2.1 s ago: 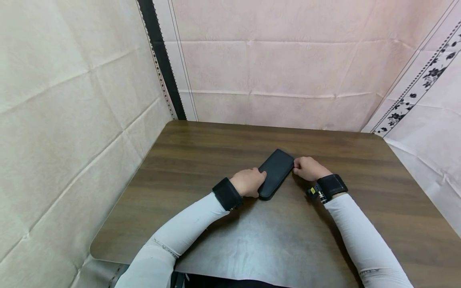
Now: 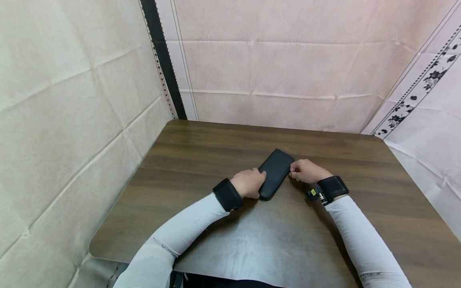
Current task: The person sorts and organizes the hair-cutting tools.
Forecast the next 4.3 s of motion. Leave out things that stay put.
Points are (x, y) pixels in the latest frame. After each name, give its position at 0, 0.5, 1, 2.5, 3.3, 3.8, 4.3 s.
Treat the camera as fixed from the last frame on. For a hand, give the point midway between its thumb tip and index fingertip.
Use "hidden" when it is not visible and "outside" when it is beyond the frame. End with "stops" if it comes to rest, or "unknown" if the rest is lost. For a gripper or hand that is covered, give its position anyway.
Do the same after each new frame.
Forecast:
left hand: (262, 184) (267, 184) (267, 184) (267, 183) (270, 179) stops

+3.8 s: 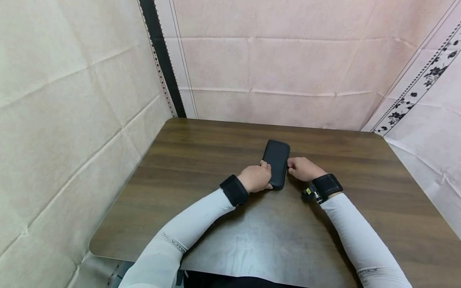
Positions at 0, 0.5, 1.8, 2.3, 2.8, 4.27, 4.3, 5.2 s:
right hand: (289, 171) (289, 172) (289, 175) (288, 173) (288, 174) (291, 180) (291, 180) (290, 173)

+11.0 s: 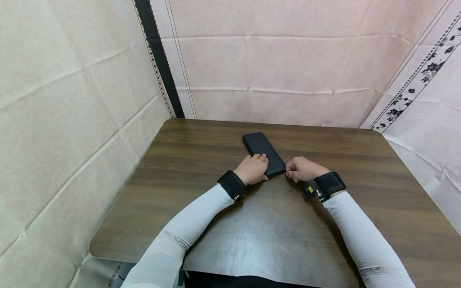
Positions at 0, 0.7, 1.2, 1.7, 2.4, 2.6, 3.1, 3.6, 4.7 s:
right hand: (290, 175) (288, 178) (287, 178) (285, 179) (285, 179) (285, 179) (284, 179) (283, 181) (280, 183)

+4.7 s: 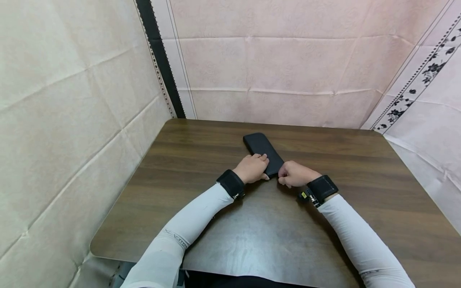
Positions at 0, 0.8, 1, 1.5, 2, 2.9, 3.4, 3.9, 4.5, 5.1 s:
black zippered case: (264, 154) (258, 157) (253, 159) (251, 162) stops

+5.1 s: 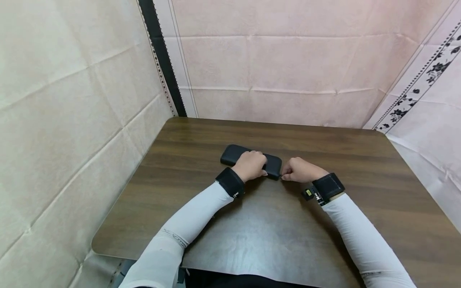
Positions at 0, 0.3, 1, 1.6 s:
left hand: (264, 169) (252, 154) (244, 156) (245, 158)
right hand: (282, 179) (277, 163) (270, 165) (275, 163)

